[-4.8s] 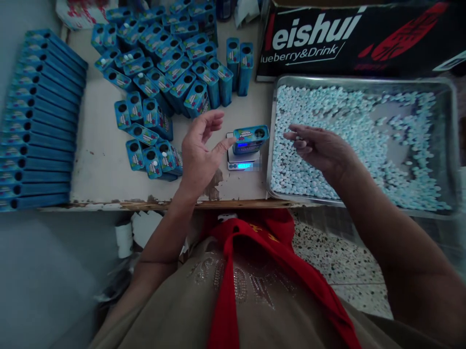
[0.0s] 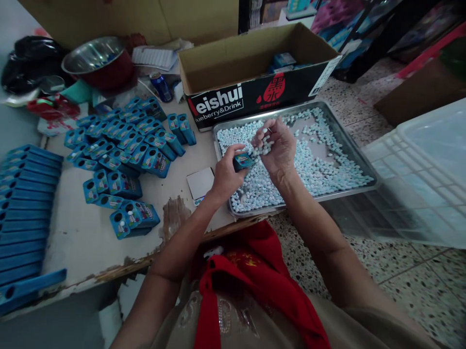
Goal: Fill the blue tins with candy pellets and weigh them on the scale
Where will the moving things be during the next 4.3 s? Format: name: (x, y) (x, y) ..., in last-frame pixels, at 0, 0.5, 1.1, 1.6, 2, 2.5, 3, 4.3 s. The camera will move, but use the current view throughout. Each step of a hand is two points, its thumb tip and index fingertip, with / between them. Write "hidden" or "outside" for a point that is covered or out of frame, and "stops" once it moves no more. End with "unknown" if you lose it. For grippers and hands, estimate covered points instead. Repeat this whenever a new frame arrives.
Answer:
blue candy tin: (243, 160) (248, 159) (193, 175) (194, 181) (193, 173) (195, 177) stops
left hand: (246, 171)/(245, 149) (250, 166)/(249, 148) (201, 179)/(193, 164) (199, 184)/(193, 171) (197, 182)/(184, 163) (190, 201)/(164, 179) (177, 198)/(163, 185) unknown
right hand: (275, 109)/(257, 127) (271, 109)/(259, 127) (255, 144)/(262, 150) (257, 142)/(264, 148) (260, 135)/(266, 142) (259, 141)/(261, 144) (245, 157)/(251, 137) (261, 149)/(274, 139)

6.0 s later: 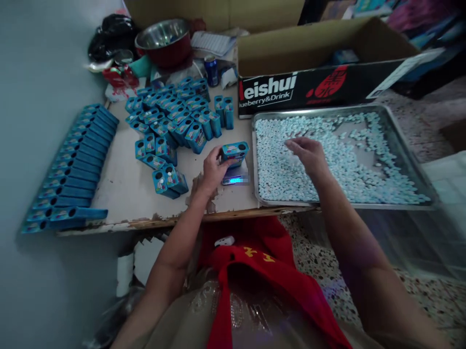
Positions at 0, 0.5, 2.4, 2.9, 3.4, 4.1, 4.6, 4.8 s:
blue candy tin: (78, 215) (78, 215) (91, 224) (98, 225) (79, 227) (79, 218) stops
blue candy tin: (234, 153) (283, 137) (235, 165) (235, 165) (235, 165) (235, 165) (231, 159) (233, 157)
left hand: (237, 158)/(230, 146) (275, 135)/(286, 137) (75, 227)/(91, 211) (78, 231)/(97, 222) (92, 219)/(92, 202) (226, 169)/(206, 150) (234, 170)/(221, 155) (236, 164)/(230, 154)
right hand: (284, 142)/(285, 146) (281, 139)/(274, 146) unknown

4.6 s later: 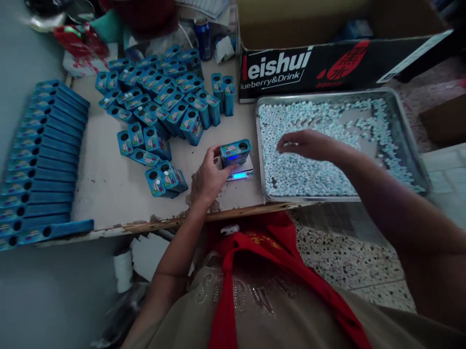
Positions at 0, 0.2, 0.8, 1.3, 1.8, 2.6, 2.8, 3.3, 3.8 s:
blue candy tin: (235, 153) (237, 150) (266, 135) (239, 154) (241, 155) (241, 155) (241, 155) (243, 153) (223, 140)
left hand: (237, 164)/(223, 148) (239, 157)/(233, 146) (259, 139)/(257, 130) (239, 160)/(225, 145) (207, 163)/(194, 147) (234, 164)/(212, 139) (241, 162)/(227, 137) (247, 163)/(239, 141) (229, 151)/(227, 133)
right hand: (276, 152)/(280, 150) (274, 144)/(275, 139) (280, 134)/(276, 135) (293, 134)/(294, 134) (294, 155)/(290, 153) (283, 142)/(280, 143) (284, 146)/(285, 145) (254, 146)/(249, 149) (282, 151)/(282, 147)

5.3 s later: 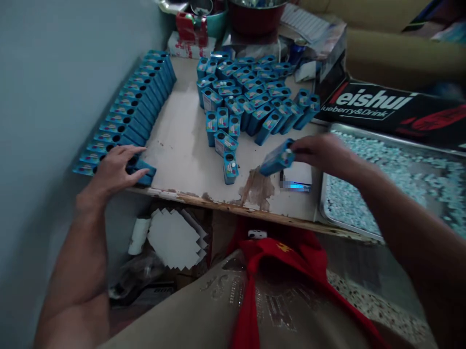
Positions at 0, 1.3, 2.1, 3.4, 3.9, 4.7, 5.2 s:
blue candy tin: (136, 166) (276, 148) (286, 134) stops
blue candy tin: (277, 158) (308, 161) (308, 159) (364, 165) (365, 161) (312, 156) (312, 156)
handful of candy pellets: hidden hidden (394, 168) (425, 169) (413, 162) hidden hidden
left hand: (153, 167)/(151, 155) (278, 152)/(281, 145) (313, 169)/(309, 147) (355, 174)/(368, 160) (355, 172)/(362, 155) (289, 163)/(285, 150) (291, 166)/(288, 147)
right hand: (292, 158)/(288, 158) (336, 201)/(336, 185) (395, 159)/(393, 163) (439, 149)/(438, 156) (426, 145)/(431, 154) (359, 155)/(366, 158) (357, 147)/(364, 144)

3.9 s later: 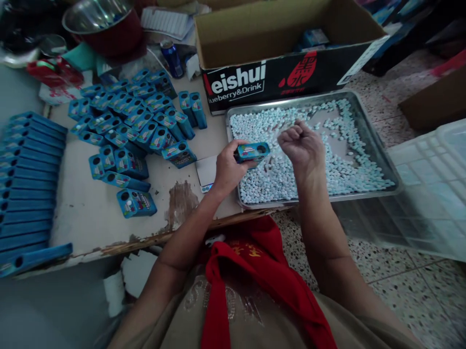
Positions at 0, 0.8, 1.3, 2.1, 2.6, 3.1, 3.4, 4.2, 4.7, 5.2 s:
blue candy tin: (252, 152) (206, 168) (206, 168) (206, 168) (206, 168) (206, 168) (206, 168) (206, 167) (209, 166) (209, 165)
left hand: (254, 163)/(248, 147) (188, 184)/(180, 173) (189, 188)/(175, 172) (206, 179)/(191, 163) (201, 180)/(188, 167) (195, 183)/(182, 170) (193, 186)/(179, 173) (206, 176)/(191, 160) (214, 173)/(203, 159) (218, 173)/(205, 153)
right hand: (293, 116)/(300, 122) (248, 147)/(254, 148) (238, 143)/(241, 139) (208, 148)/(216, 147) (209, 171)/(211, 163) (223, 155)/(223, 150) (203, 156)/(212, 156) (231, 145)/(238, 145) (234, 147)/(241, 151) (242, 154)/(246, 160)

